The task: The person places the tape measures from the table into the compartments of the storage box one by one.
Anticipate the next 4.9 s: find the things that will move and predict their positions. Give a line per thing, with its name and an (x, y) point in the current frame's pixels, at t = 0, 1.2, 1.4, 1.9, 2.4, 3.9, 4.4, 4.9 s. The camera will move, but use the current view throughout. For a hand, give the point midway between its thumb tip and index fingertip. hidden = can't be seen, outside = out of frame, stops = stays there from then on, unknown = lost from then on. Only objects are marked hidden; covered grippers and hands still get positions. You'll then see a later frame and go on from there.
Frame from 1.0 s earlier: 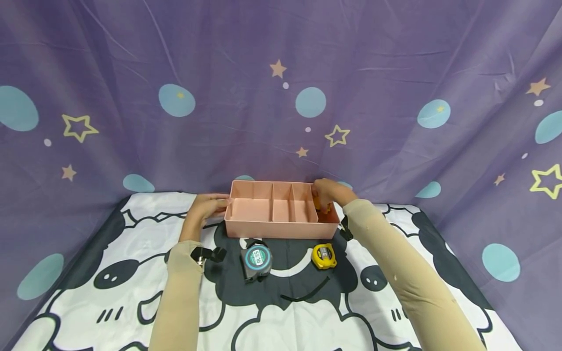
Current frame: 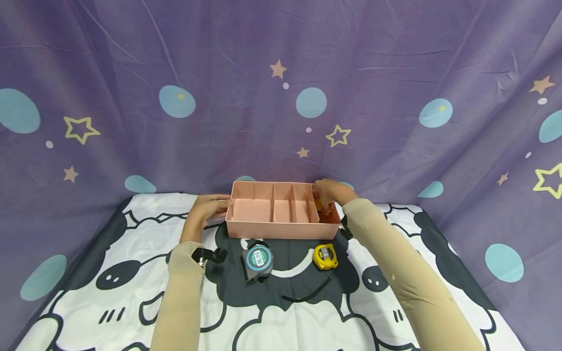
right hand: (316, 206) (314, 207) (314, 206) (313, 205) (314, 201) (315, 206) (314, 195) (309, 194)

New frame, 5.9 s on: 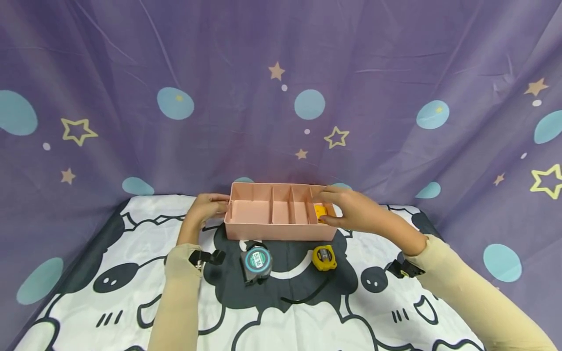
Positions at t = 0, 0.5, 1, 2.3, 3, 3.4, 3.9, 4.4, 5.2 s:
right hand: (310, 213) (310, 233) (308, 247) (313, 257) (313, 259) stops

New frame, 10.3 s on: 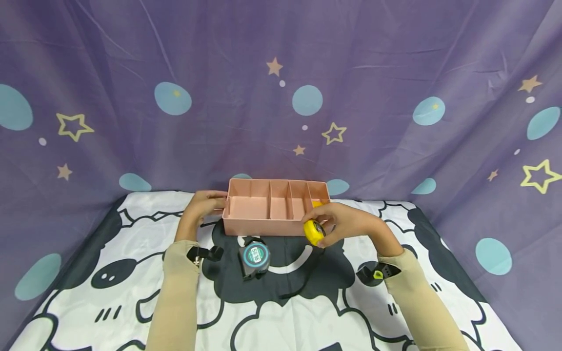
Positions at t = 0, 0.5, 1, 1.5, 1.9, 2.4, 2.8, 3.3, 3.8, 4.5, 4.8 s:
yellow tape measure with black strap: (313, 232) (312, 220) (315, 204) (318, 190) (317, 179) (316, 163) (318, 150) (322, 144) (320, 159) (316, 165) (312, 165)
right hand: (304, 236) (303, 222) (306, 206) (308, 192) (307, 182) (306, 165) (307, 151) (311, 144) (308, 159) (306, 166) (301, 167)

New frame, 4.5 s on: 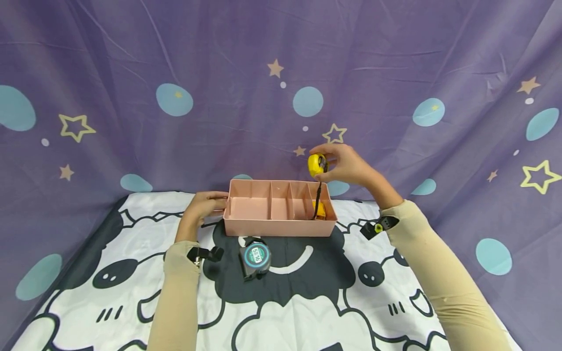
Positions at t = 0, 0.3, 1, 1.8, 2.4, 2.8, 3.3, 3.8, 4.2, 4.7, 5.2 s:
yellow tape measure with black strap: (317, 166) (313, 166) (313, 166) (312, 172) (310, 177) (309, 179) (307, 182) (304, 185) (303, 187) (304, 191) (302, 193)
right hand: (307, 167) (302, 167) (302, 167) (301, 174) (299, 180) (298, 182) (296, 185) (294, 188) (293, 190) (293, 194) (292, 198)

